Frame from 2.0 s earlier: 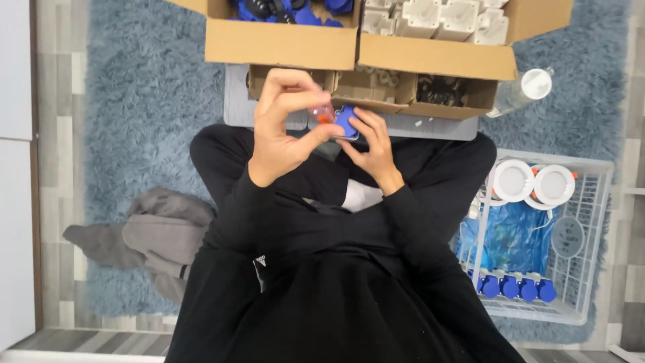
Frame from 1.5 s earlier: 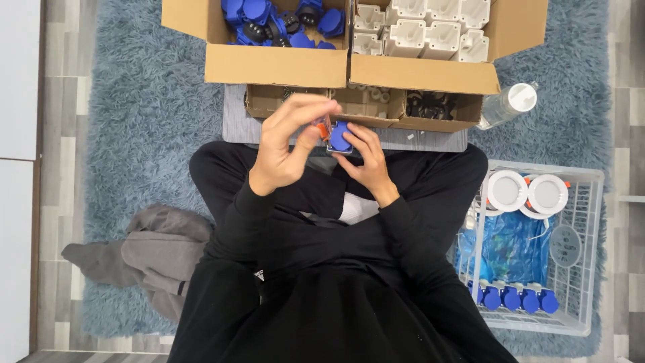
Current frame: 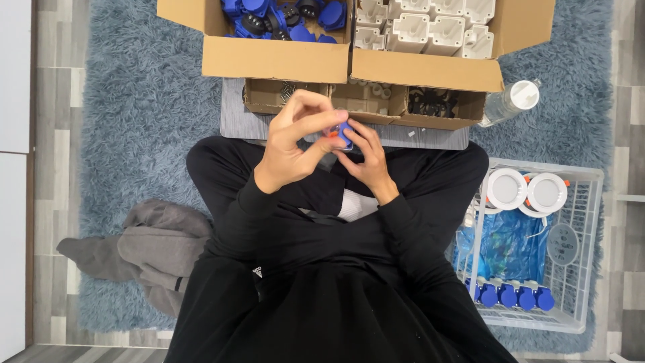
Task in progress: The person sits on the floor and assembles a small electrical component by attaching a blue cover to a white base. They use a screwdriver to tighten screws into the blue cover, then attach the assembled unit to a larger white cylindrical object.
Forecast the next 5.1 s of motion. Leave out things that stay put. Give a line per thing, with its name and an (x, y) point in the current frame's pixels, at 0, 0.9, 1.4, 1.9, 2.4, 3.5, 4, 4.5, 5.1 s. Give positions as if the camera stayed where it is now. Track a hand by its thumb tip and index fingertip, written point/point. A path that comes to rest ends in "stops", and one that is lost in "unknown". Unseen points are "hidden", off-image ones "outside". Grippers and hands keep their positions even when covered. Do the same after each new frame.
left hand: (344, 140)/(349, 111) (346, 137)/(349, 111) (341, 137)/(350, 109) (336, 135)/(344, 111) (330, 131)/(341, 110) (338, 136)/(346, 114) (343, 133)/(344, 103) (344, 135)/(345, 107) (338, 136)/(344, 101)

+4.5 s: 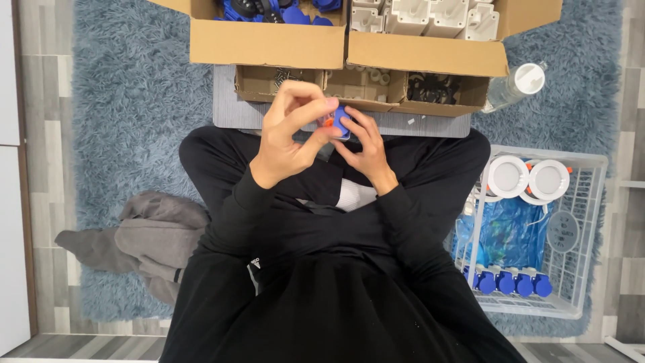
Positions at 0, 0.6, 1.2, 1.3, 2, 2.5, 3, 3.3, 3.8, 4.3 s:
orange-handled screwdriver: (328, 118) (328, 115) (236, 80) (244, 78) (251, 91) (243, 145) (266, 155) stops
small metal screw: hidden hidden hidden hidden (276, 75) (330, 136) (338, 152) (345, 152) (351, 153) (353, 154)
left hand: (339, 128)/(340, 98) (333, 129)/(339, 92) (247, 82)/(195, 70) (256, 80)/(211, 71) (262, 92)/(230, 77) (247, 149)/(168, 136) (271, 160)/(203, 140) stops
right hand: (331, 136)/(341, 117) (331, 138)/(341, 118) (330, 142)/(338, 120) (330, 141)/(338, 119) (329, 138)/(337, 118) (337, 144)/(349, 122) (340, 152)/(340, 141) (348, 149)/(347, 142) (359, 147)/(360, 142) (357, 150)/(360, 145)

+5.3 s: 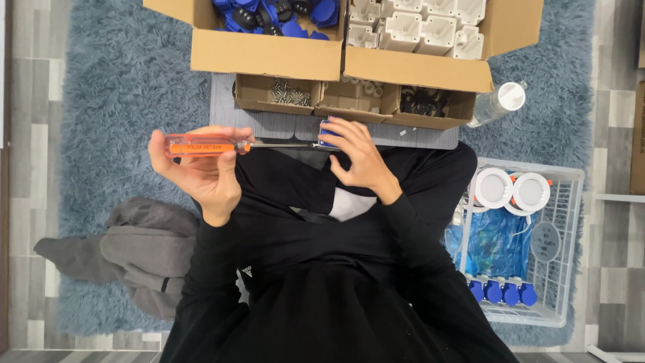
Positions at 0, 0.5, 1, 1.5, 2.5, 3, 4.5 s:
orange-handled screwdriver: (232, 145) (261, 130) (298, 129) (332, 121) (337, 127) (340, 131) (340, 134)
small metal screw: (319, 145) (318, 146) (332, 142) hidden hidden hidden hidden
left hand: (232, 147)/(156, 130) (268, 135)/(215, 108) (306, 138)/(280, 104) (343, 128)/(348, 100) (343, 131)/(356, 108) (339, 133)/(357, 112) (342, 138)/(353, 117)
right hand: (329, 153)/(318, 135) (325, 150)/(331, 130) (322, 148)/(329, 130) (321, 146)/(329, 131) (322, 148)/(330, 136) stops

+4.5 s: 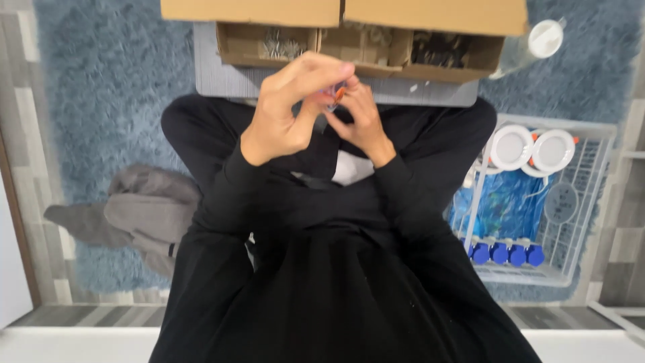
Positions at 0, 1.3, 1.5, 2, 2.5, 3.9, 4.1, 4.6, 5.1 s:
orange-handled screwdriver: (335, 92) (332, 95) (338, 96) (339, 97) (336, 103) (335, 107) (333, 108) stops
left hand: (337, 97)/(349, 71) (347, 102)/(349, 77) (332, 99)/(351, 76) (334, 100)/(358, 70) (330, 106)/(354, 77) (330, 109)/(356, 89) (347, 121)/(353, 86) (349, 127)/(350, 86) (344, 128)/(352, 91)

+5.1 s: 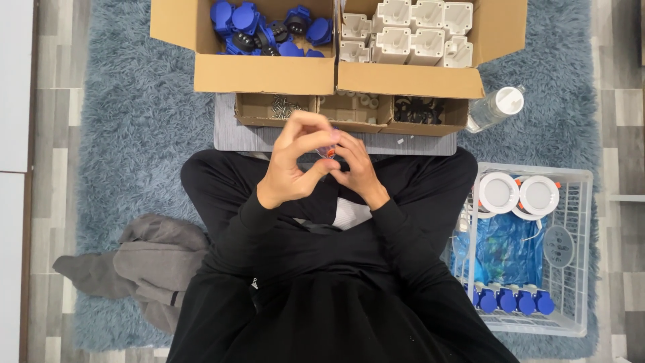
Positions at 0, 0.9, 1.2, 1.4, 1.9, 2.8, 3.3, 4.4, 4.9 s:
left hand: (339, 162)/(343, 134) (349, 167)/(350, 136) (331, 152)/(346, 136) (343, 158)/(345, 132) (340, 156)/(342, 132) (341, 164)/(345, 137) (344, 164)/(346, 137) (342, 158)/(345, 132) (332, 149)/(347, 133)

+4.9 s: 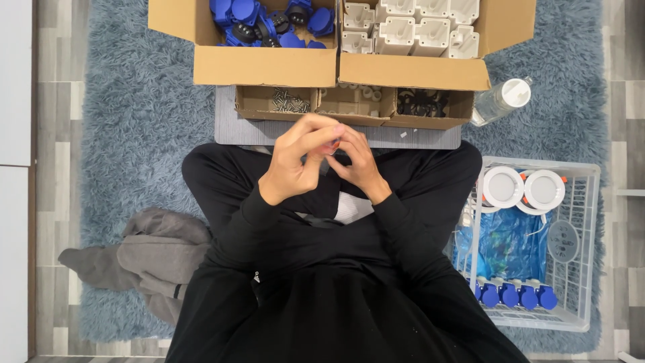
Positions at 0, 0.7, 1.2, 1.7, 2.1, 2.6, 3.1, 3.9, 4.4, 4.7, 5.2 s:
orange-handled screwdriver: (333, 144) (335, 144) (332, 145) (335, 144) (334, 157) (349, 262) (350, 266) (340, 261) stops
white socket with blue cover: (332, 146) (333, 145) (331, 148) (332, 147) (332, 149) (331, 141) (331, 136) (335, 180) (341, 183) (340, 184) (346, 183)
left hand: (331, 145)/(347, 128) (343, 152)/(347, 130) (332, 150)/(345, 129) (340, 156)/(344, 125) (337, 163)/(337, 134) (353, 270)/(386, 244) (361, 271)/(375, 252) (319, 173)/(333, 157) (326, 180)/(336, 159) (322, 176)/(337, 163) (343, 205)/(337, 162)
right hand: (325, 151)/(333, 144) (323, 152)/(331, 144) (323, 156)/(333, 148) (323, 158)/(333, 148) (322, 158)/(332, 148) (323, 154)/(330, 138) (320, 150)/(345, 122) (333, 201)/(349, 163) (341, 199)/(351, 164) (339, 201)/(347, 165) (348, 189)/(355, 162)

